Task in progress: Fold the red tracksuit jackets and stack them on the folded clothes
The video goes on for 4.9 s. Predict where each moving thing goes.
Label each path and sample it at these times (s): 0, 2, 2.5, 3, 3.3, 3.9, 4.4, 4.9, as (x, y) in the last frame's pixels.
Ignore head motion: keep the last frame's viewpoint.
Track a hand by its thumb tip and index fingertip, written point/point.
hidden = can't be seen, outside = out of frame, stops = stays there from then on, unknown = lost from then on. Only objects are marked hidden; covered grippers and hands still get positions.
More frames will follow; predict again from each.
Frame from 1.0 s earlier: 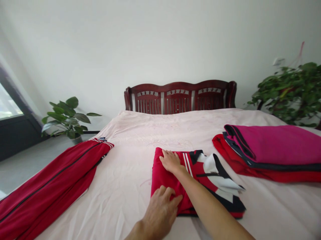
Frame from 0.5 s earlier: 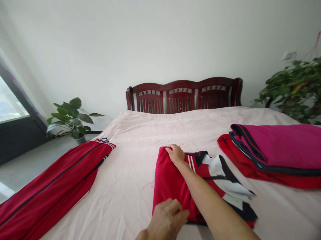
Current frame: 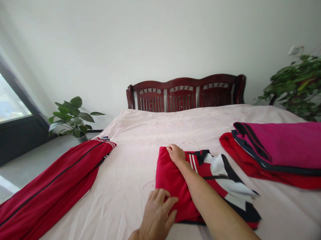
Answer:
red tracksuit jacket: (201, 185) (210, 202) (209, 205) (205, 205) (205, 203) (209, 209) (195, 167) (195, 203)
left hand: (173, 209)/(179, 199) (217, 201)/(214, 184) (230, 231)/(223, 200) outside/(231, 212) outside/(225, 210) (206, 214)/(200, 199) (176, 196)/(195, 175) outside/(202, 219)

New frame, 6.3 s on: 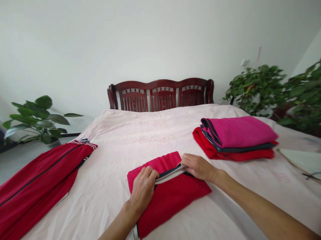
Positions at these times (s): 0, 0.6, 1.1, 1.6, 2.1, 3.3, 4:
red tracksuit jacket: (168, 193) (168, 191) (167, 189) (167, 190) (167, 190) (163, 189) (163, 189)
left hand: (151, 178)/(157, 179) (158, 180)/(160, 173) (159, 187)/(164, 188) (157, 190)/(162, 191) (156, 185)/(159, 184) (147, 176)/(147, 175) (160, 172)/(153, 157)

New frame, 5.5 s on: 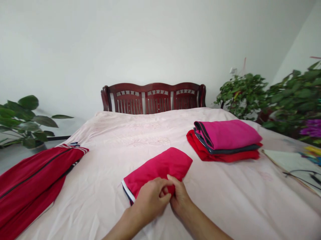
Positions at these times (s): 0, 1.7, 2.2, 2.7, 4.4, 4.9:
red tracksuit jacket: (158, 173) (233, 129) (231, 129) (233, 129) (219, 132) (219, 132)
red tracksuit jacket with blue badge: (31, 187) (31, 187) (31, 187) (31, 187) (31, 187) (76, 181)
left hand: (167, 194)/(171, 185) (139, 184)/(143, 182) (139, 184)/(143, 182) (139, 183)/(143, 182) outside/(11, 226) unknown
right hand: (167, 174)/(165, 177) (237, 132)/(238, 129) (248, 121)/(259, 113) (205, 125)/(209, 121) (169, 170)/(167, 165) (170, 171)/(166, 166)

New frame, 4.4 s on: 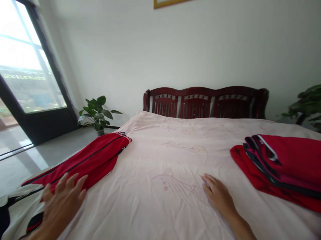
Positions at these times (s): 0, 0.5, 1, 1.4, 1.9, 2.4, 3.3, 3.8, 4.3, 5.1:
red tracksuit jacket with blue badge: (75, 168) (105, 169) (134, 169) (158, 170) (156, 169) (175, 191) (181, 198) (179, 204) (176, 201) (173, 198)
right hand: (205, 184)/(201, 177) (206, 184)/(201, 177) (206, 184)/(201, 177) (212, 181)/(207, 176) (199, 188)/(198, 175) (244, 180)/(243, 177) (244, 178)/(241, 179) (247, 184)/(247, 187) (246, 181)/(241, 179) unknown

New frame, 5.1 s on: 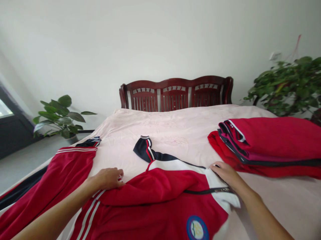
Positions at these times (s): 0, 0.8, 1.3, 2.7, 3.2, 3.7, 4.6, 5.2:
red tracksuit jacket with blue badge: (158, 201) (152, 184) (151, 185) (155, 189) (157, 184) (156, 177) (151, 180) (150, 182)
left hand: (123, 184)/(123, 177) (120, 156)/(117, 152) (110, 169)/(110, 170) (101, 177)/(97, 179) unknown

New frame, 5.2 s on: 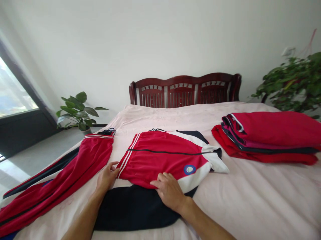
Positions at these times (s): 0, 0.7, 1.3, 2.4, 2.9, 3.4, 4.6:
left hand: (119, 167)/(118, 163) (138, 176)/(140, 177) (137, 175)/(136, 177) (135, 170)/(135, 173) (136, 176)/(135, 179) (139, 178)/(140, 179) (139, 179)/(134, 183)
right hand: (157, 187)/(151, 185) (160, 182)/(158, 186) (193, 179)/(186, 172) (172, 196)/(171, 196) (171, 198)/(169, 200) (167, 197)/(167, 198) (169, 193)/(170, 200)

